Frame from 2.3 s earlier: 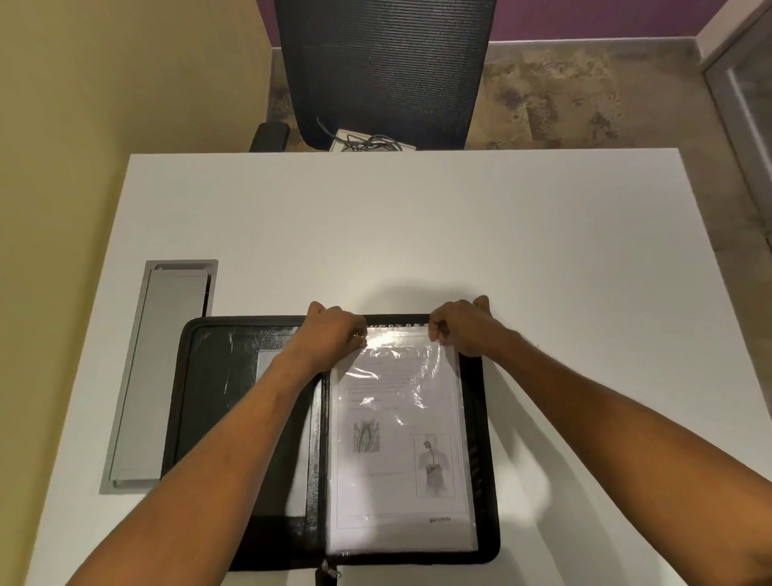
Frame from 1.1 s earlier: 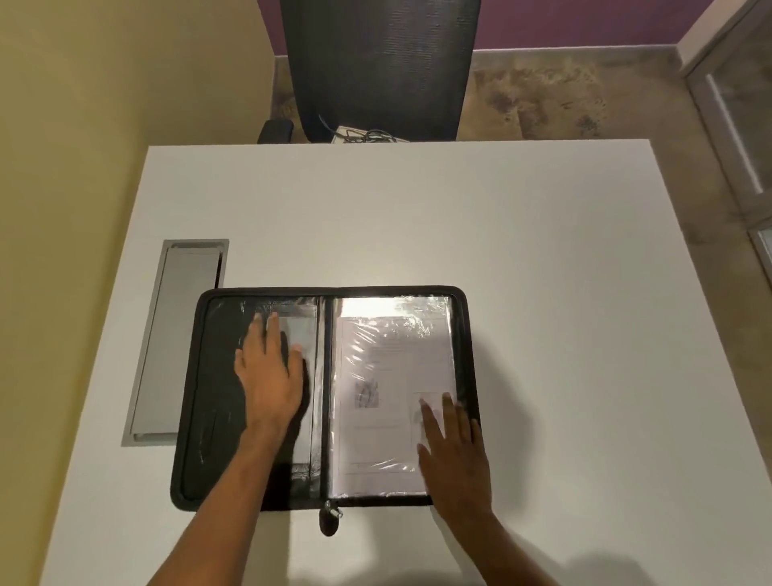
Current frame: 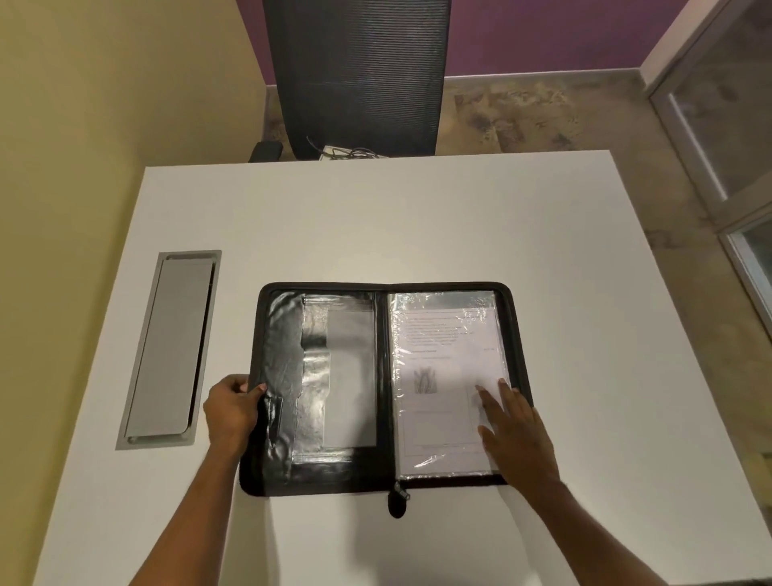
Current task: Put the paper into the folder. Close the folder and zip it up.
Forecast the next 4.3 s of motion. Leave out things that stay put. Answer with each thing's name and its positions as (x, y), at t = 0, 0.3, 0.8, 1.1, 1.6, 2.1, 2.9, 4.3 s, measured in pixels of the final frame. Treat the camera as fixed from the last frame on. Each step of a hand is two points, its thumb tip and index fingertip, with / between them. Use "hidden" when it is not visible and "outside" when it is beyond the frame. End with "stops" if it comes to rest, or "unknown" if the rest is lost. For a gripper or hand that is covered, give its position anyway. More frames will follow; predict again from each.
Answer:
black zip portfolio folder with blue stripe: (388, 387) (397, 389) (432, 392) (500, 389) (478, 377) (484, 381) (473, 377) (484, 381)
left hand: (265, 387)/(259, 387) (269, 388)/(261, 386) (312, 336)/(327, 368) (458, 355)/(476, 354) (527, 415)/(523, 366) (472, 438)/(473, 412) (419, 499)/(418, 502) (526, 492)/(531, 439)
right hand: (484, 433)/(485, 390) (477, 420)/(477, 385) (417, 396)/(424, 375) (474, 378)/(469, 348) (549, 386)/(552, 369) (533, 437)/(529, 434) (420, 522)/(426, 522) (553, 482)/(553, 474)

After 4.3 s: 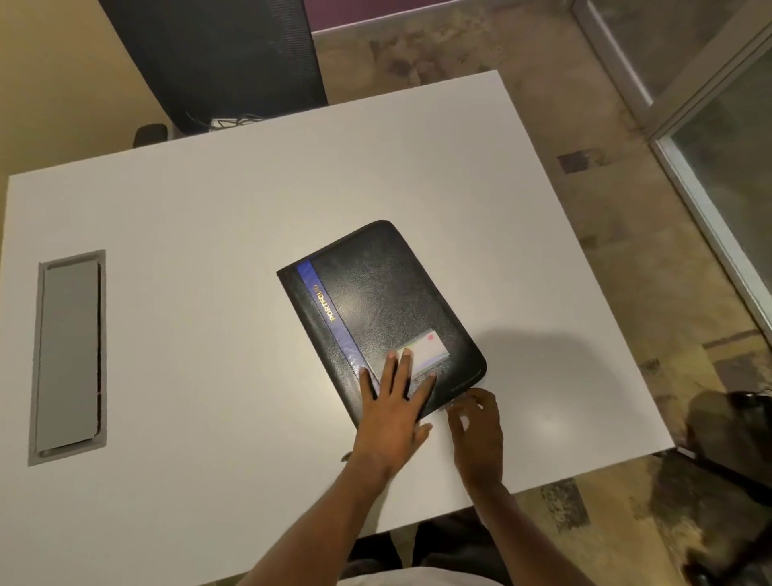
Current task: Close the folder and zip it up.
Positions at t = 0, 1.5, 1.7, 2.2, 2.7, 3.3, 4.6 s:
left hand: (428, 421)/(428, 372) (426, 422)/(421, 407) (422, 426)/(418, 408) (413, 435)/(412, 403) (405, 435)/(407, 414) (399, 449)/(404, 411) (359, 239)/(334, 214)
right hand: (455, 407)/(457, 400) (476, 412)/(468, 408) (464, 411)/(456, 413) (483, 411)/(482, 419) (484, 365)/(482, 367) (447, 294)/(446, 300) (415, 253)/(410, 252)

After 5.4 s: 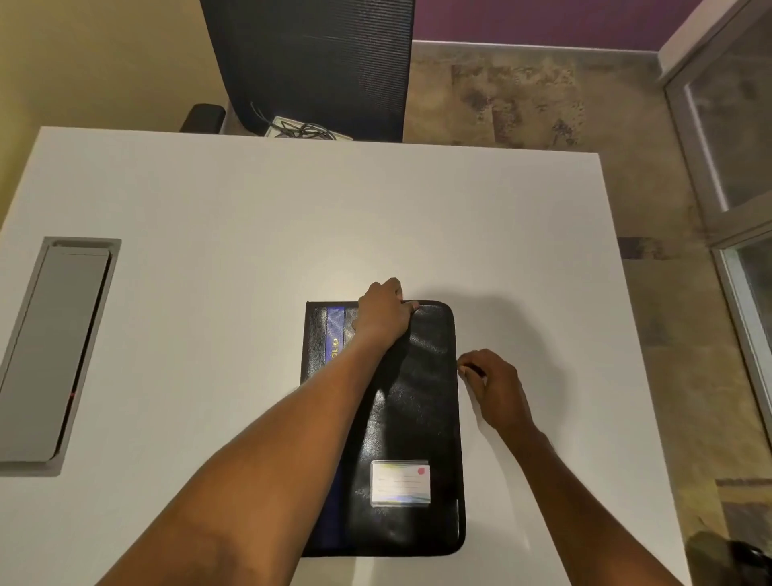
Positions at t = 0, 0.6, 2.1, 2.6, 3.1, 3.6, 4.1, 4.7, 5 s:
black zip portfolio folder with blue stripe: (381, 423) (376, 426) (374, 420) (375, 421) (379, 420) (372, 429) (374, 432) (371, 434) (306, 406)
left hand: (415, 302)/(400, 304) (408, 304)/(395, 309) (423, 391)/(425, 349) (313, 338)/(290, 330) (326, 339)/(310, 325) (322, 336)/(309, 325) (319, 405)/(296, 380) (312, 465)/(310, 435) (242, 429)/(233, 403)
right hand: (464, 366)/(462, 365) (464, 369)/(463, 376) (370, 299)/(363, 301) (366, 301)/(369, 298) (319, 308)/(320, 303) (338, 304)/(333, 297) (412, 403)/(440, 380) (420, 467)/(442, 441) (361, 439)/(386, 415)

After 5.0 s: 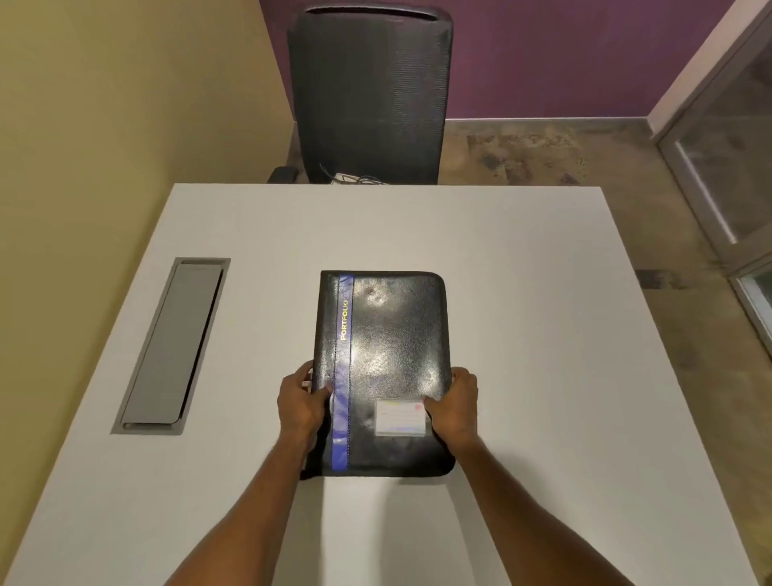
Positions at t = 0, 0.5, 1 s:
black zip portfolio folder with blue stripe: (381, 371) (330, 335) (327, 334)
left hand: (333, 386)/(328, 363) (283, 348)/(271, 330) (285, 347)/(279, 337)
right hand: (425, 401)/(444, 382) (366, 357)/(388, 342) (367, 366)/(379, 338)

